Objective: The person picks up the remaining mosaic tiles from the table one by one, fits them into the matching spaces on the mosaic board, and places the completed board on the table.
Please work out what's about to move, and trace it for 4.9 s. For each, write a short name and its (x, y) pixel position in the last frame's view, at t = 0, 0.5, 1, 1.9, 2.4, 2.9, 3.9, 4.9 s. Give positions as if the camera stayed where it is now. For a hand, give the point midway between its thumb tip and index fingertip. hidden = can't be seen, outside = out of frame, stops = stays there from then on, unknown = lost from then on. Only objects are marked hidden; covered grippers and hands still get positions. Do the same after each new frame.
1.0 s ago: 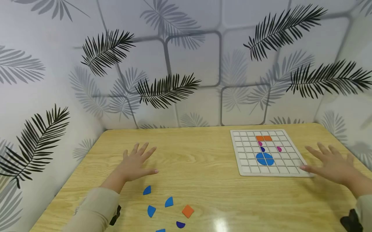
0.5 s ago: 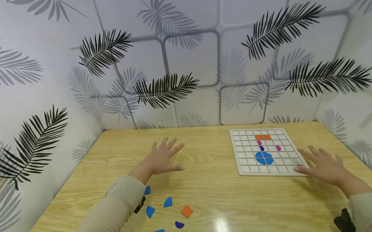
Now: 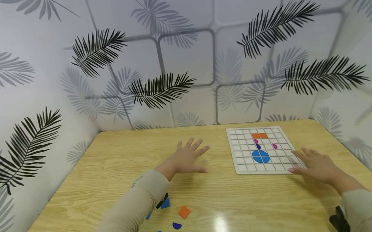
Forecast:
white grid mosaic board: (263, 150) (263, 150) (263, 150) (262, 150) (256, 152) (246, 155) (232, 160) (223, 164)
right hand: (284, 156) (280, 159) (280, 160) (278, 160) (272, 163) (265, 165) (256, 172) (251, 177)

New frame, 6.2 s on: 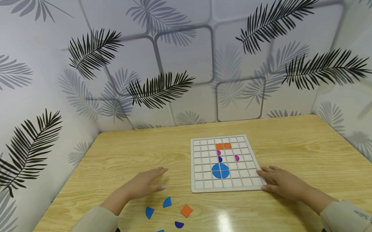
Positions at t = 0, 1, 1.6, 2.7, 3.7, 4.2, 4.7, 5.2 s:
blue quarter-circle tile: (145, 191) (145, 191) (146, 188) (149, 182) (181, 167) (199, 166) (218, 166) (230, 169)
left hand: (169, 172) (152, 180) (153, 185) (158, 176) (185, 163) (200, 162) (217, 162) (229, 163)

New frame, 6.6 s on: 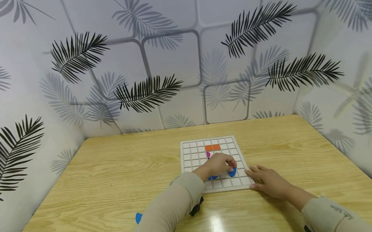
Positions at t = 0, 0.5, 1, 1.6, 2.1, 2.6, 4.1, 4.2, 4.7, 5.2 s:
left hand: (232, 164) (231, 165) (233, 167) (234, 168) (234, 168) (233, 166) (194, 173) (189, 175) (166, 188) (148, 205)

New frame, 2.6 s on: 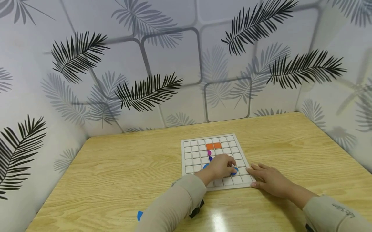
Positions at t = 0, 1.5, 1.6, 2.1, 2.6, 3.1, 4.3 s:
blue quarter-circle tile: (140, 215) (140, 215) (140, 215) (140, 215) (140, 215) (140, 215) (151, 201)
left hand: (234, 164) (195, 172) (190, 174) (167, 186) (149, 203) (146, 207) (155, 191)

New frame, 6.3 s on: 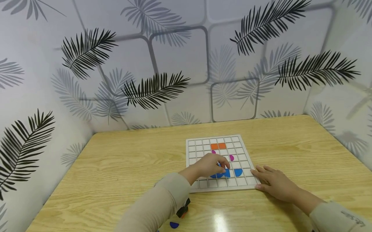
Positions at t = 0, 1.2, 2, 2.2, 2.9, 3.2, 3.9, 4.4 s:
left hand: (225, 166) (229, 166) (230, 167) (230, 167) (229, 168) (229, 168) (221, 164) (210, 168)

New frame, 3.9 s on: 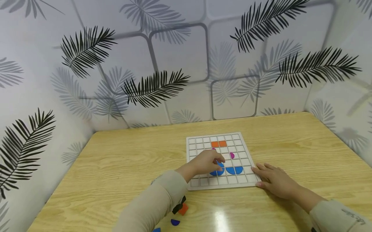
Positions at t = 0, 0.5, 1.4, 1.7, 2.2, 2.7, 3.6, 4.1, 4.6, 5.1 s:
blue quarter-circle tile: hidden (164, 202) (164, 202) (164, 202) (163, 201) (164, 202) (182, 186) (203, 175) (218, 165) (225, 161)
left hand: (222, 162) (210, 166) (179, 178) (172, 185) (169, 195) (168, 195) (183, 178) (203, 168) (216, 159) (224, 156)

